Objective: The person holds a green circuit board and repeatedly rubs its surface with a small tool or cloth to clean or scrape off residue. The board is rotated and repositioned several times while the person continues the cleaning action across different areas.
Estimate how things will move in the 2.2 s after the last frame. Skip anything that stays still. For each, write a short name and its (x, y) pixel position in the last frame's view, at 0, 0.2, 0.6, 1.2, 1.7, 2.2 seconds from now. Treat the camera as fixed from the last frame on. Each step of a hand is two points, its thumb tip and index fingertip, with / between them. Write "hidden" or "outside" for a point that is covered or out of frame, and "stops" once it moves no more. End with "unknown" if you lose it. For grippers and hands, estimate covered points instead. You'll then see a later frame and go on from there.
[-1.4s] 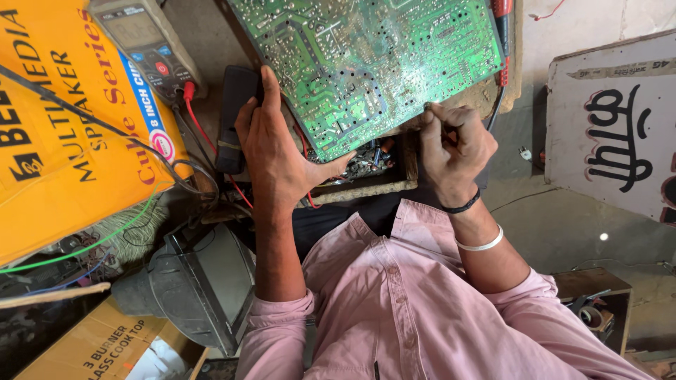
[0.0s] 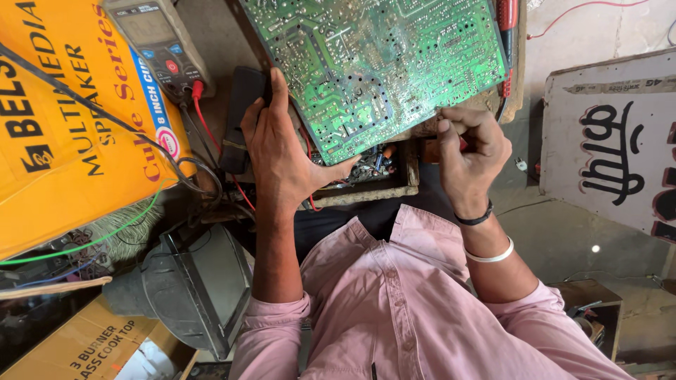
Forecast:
right hand: (448, 119)/(452, 115) (448, 114)/(451, 112) (443, 117)/(444, 117) (438, 115)/(440, 119) (435, 118)/(437, 117) (433, 118)/(435, 120)

